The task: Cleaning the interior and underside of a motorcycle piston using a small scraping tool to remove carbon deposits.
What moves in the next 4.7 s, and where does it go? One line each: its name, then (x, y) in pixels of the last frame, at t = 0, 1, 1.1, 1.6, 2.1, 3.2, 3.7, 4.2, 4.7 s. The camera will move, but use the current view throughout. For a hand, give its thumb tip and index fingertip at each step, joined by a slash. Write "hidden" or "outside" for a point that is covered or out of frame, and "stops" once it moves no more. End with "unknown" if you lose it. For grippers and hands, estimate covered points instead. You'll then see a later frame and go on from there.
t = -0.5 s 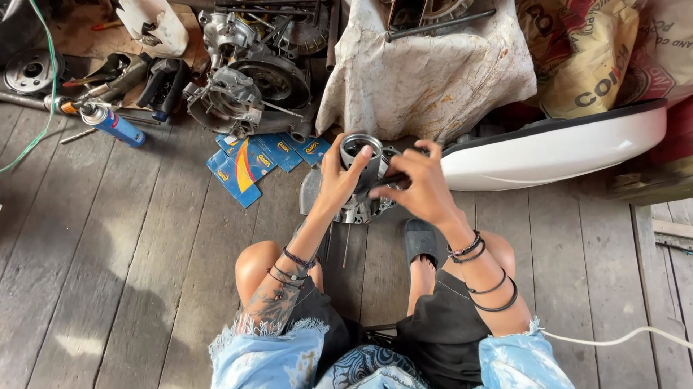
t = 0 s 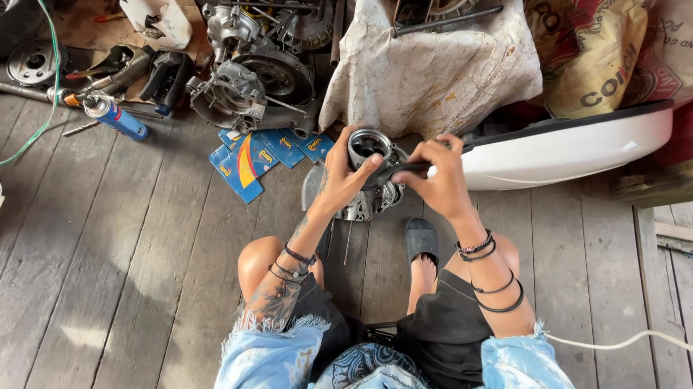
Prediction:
dark scraping tool: (403, 169) (407, 173) (399, 182) (411, 168) (400, 178) (402, 176) (401, 170) (399, 176) (404, 167)
left hand: (383, 154)/(372, 125) (387, 163)/(379, 133) (382, 156)/(374, 130) (377, 152)/(380, 137) (375, 151)/(370, 133) (380, 154)/(369, 131) (371, 149)/(366, 130) (372, 147)/(359, 120) (373, 149)/(362, 120)
right hand: (388, 185)/(408, 167) (391, 187)/(410, 166) (379, 197)/(398, 179) (395, 183)/(412, 165) (380, 194)/(401, 174) (386, 194)/(404, 170) (388, 187)/(409, 164) (381, 195)/(405, 171) (393, 178)/(419, 164)

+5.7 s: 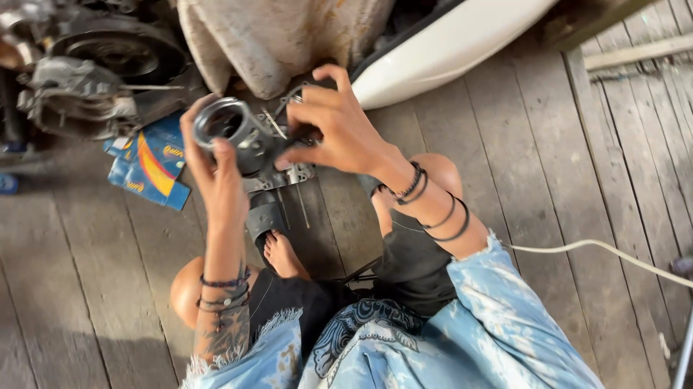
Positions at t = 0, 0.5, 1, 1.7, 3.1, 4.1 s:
silver metal piston: (232, 132) (224, 136) (236, 144) (239, 145) (245, 123) (243, 140)
dark scraping tool: (295, 140) (294, 125) (303, 139) (299, 125) (286, 121) (288, 127)
left hand: (218, 143)/(214, 102) (224, 142)/(215, 100) (246, 151)/(246, 110) (235, 142)/(247, 111) (230, 121)/(235, 94) (221, 120)/(243, 126)
right hand: (278, 169)/(300, 132) (284, 151)/(310, 121) (288, 174)/(301, 136) (285, 150)/(307, 121) (289, 128)/(284, 111) (288, 133)/(294, 134)

